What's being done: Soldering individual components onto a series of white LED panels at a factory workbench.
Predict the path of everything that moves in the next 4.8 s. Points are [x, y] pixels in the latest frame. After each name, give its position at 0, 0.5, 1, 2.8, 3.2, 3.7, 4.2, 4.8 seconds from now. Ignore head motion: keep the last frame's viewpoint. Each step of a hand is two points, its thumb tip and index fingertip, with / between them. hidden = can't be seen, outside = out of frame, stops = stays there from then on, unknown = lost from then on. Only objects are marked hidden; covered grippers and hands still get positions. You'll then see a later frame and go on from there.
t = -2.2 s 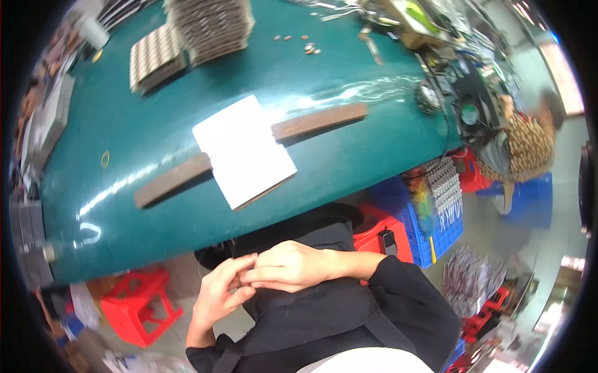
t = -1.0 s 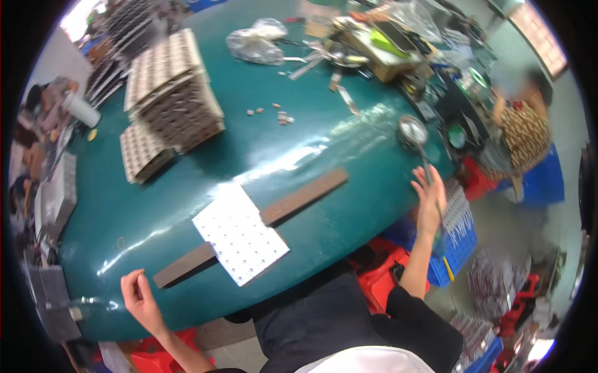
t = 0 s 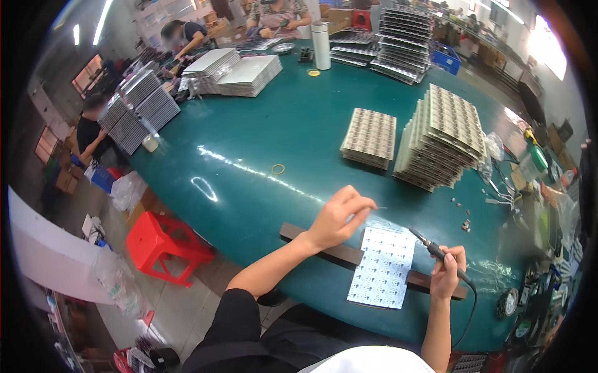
black soldering iron: [439, 254] [432, 253] [426, 256] hidden hidden hidden hidden [429, 247]
thin solder wire: [380, 207] [382, 222] [380, 228] [378, 199] [376, 197] [381, 203] [386, 209] [402, 262]
left hand: [366, 210]/[369, 207] [368, 218]/[370, 218] [368, 227]/[372, 225] [368, 200]/[366, 198] [369, 198]/[366, 197] unknown
right hand: [449, 255]/[446, 253] [444, 252]/[441, 257] [438, 255]/[436, 261] [501, 316]/[502, 314] [496, 316]/[499, 313] [499, 312]/[502, 308] [497, 311]/[503, 304] [405, 260]/[410, 264]

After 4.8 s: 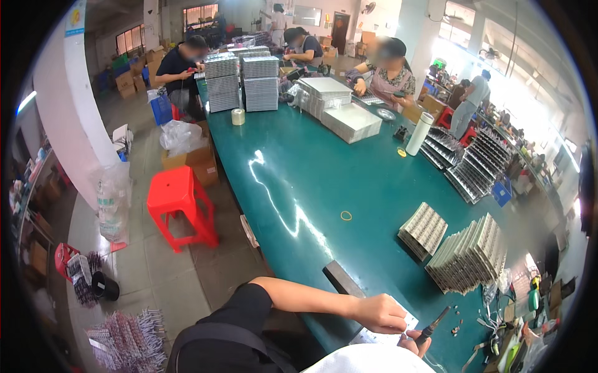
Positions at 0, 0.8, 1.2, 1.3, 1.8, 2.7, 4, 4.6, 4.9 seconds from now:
black soldering iron: [425, 335] [415, 343] [407, 337] [402, 335] [396, 334] [394, 336] hidden [453, 367] [429, 349]
thin solder wire: [407, 335] hidden hidden hidden [391, 301] [388, 305] hidden hidden hidden
left hand: [401, 331]/[398, 327] [391, 295]/[393, 291] [386, 301]/[389, 298] [385, 301]/[388, 298] [383, 301]/[386, 298] [384, 303]/[386, 302] [388, 306]/[387, 305] [385, 308]/[386, 305] [397, 304]/[395, 302]
right hand: [398, 339]/[402, 343] [403, 352]/[418, 343] [401, 334]/[409, 332] [398, 332]/[406, 330] [391, 331]/[399, 329] [389, 333]/[396, 332] [458, 371]/[462, 365] [451, 367]/[458, 365] [425, 352]/[433, 348]

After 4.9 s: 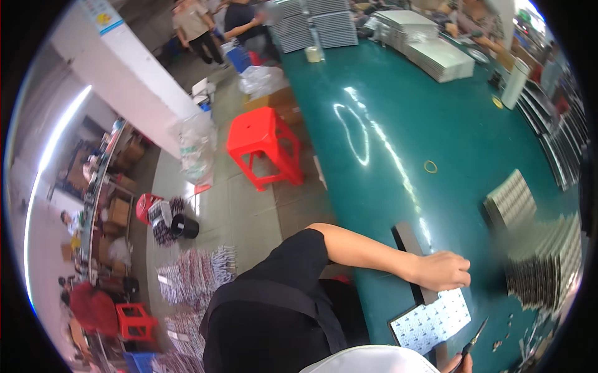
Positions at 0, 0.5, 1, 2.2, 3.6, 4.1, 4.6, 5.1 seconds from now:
black soldering iron: [464, 354] [466, 347] [465, 346] [464, 347] [444, 356] [451, 351] stops
left hand: [459, 286]/[458, 284] [459, 287]/[460, 285] [458, 288]/[459, 286] [459, 290]/[459, 285] [443, 280]/[447, 280] [445, 289]/[447, 287] [440, 282]/[445, 283] [439, 257]/[445, 259]
right hand: [460, 356]/[469, 355] [459, 351]/[467, 350] [462, 349]/[466, 350] [458, 351]/[468, 348] [449, 345]/[458, 343] [446, 350]/[454, 349] [454, 343]/[463, 342] [458, 345]/[465, 343]

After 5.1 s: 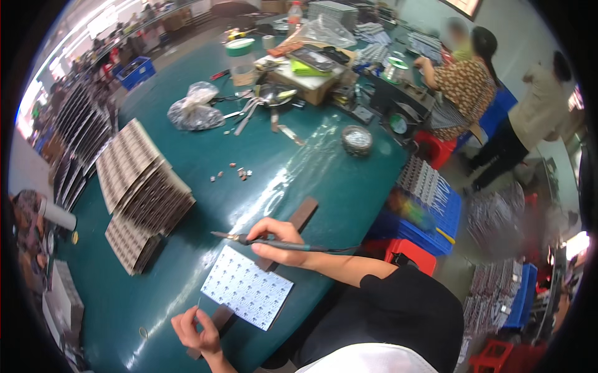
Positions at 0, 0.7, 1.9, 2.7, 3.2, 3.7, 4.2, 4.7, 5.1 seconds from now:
black soldering iron: [268, 243] [264, 242] [269, 243] [255, 283] [251, 284] [254, 285] [266, 289] stops
thin solder wire: [199, 301] hidden [205, 295] [217, 289] [216, 288] [218, 289] [223, 291] [227, 292] [230, 293]
left hand: [196, 312]/[194, 309] [188, 307]/[188, 308] [204, 302]/[199, 299] [217, 296]/[213, 296] [215, 294]/[212, 294] [218, 294]/[214, 295] [223, 299]/[217, 298] [225, 298]/[219, 296] [228, 298]/[222, 296]
right hand: [254, 247]/[251, 238] [248, 247]/[247, 238] [263, 249]/[259, 239] [251, 287]/[247, 281] [250, 289]/[246, 282] [251, 289]/[247, 283] [262, 293]/[260, 287] [260, 295]/[256, 289] [264, 295]/[261, 290]

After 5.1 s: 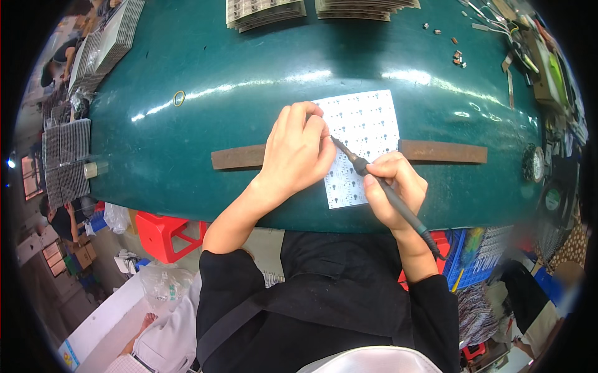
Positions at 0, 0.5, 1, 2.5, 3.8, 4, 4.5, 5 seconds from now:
black soldering iron: [376, 179] [526, 195] [384, 187] [376, 187] [379, 199] [379, 201] [382, 215] [379, 217]
thin solder wire: [331, 136] [328, 140] [325, 145] [324, 146] [332, 156] [334, 157] [335, 171] [337, 172]
left hand: [322, 137]/[319, 131] [309, 119]/[308, 112] [316, 151]/[315, 147] [317, 150]/[314, 147] [324, 163]/[323, 158] [326, 163]/[328, 157] [326, 177]/[327, 172] [329, 179]/[330, 173]
right hand: [369, 177]/[374, 170] [527, 184]/[532, 184] [376, 182]/[383, 175] [366, 183]/[372, 176] [371, 198]/[377, 192] [370, 198]/[376, 193] [376, 211]/[380, 208] [374, 213]/[377, 210]

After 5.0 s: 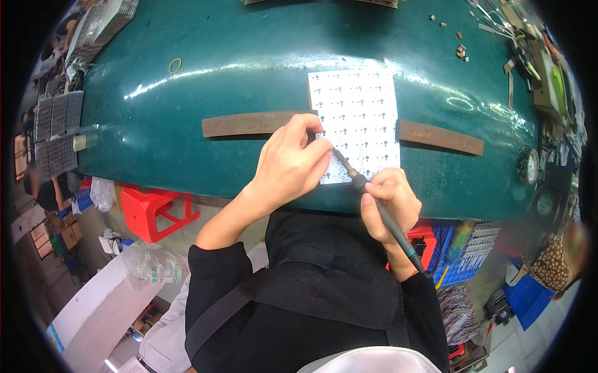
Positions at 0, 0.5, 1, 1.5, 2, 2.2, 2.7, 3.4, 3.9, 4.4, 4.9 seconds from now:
black soldering iron: [374, 197] [514, 196] [411, 214] [376, 206] [377, 219] [377, 223] [374, 221] [508, 199] [535, 178] [523, 134] [463, 136]
thin solder wire: [333, 147] [308, 155] [320, 157] [331, 159] [334, 168] [333, 173] [334, 173] hidden hidden hidden hidden
round metal tip-cleaner tin: [528, 165] [528, 165] [528, 165] [528, 165] [528, 165] [528, 165] [528, 165] [528, 165] [529, 163] [504, 120] [508, 119]
left hand: [324, 154]/[325, 147] [312, 160]/[311, 151] [317, 165]/[317, 161] [320, 164]/[321, 159] [323, 174]/[325, 167] [324, 181]/[325, 173] [326, 178]/[326, 174] [316, 188]/[320, 180] [320, 186]/[324, 180] [297, 170]/[301, 162] [315, 77]/[312, 67]
right hand: [368, 192]/[372, 188] [514, 181]/[520, 179] [413, 209]/[421, 202] [368, 202]/[376, 198] [369, 215]/[376, 212] [368, 221]/[377, 216] [365, 218]/[373, 214] [511, 182]/[518, 182] [519, 156]/[538, 169] [500, 124]/[516, 129] [458, 136]/[467, 115]

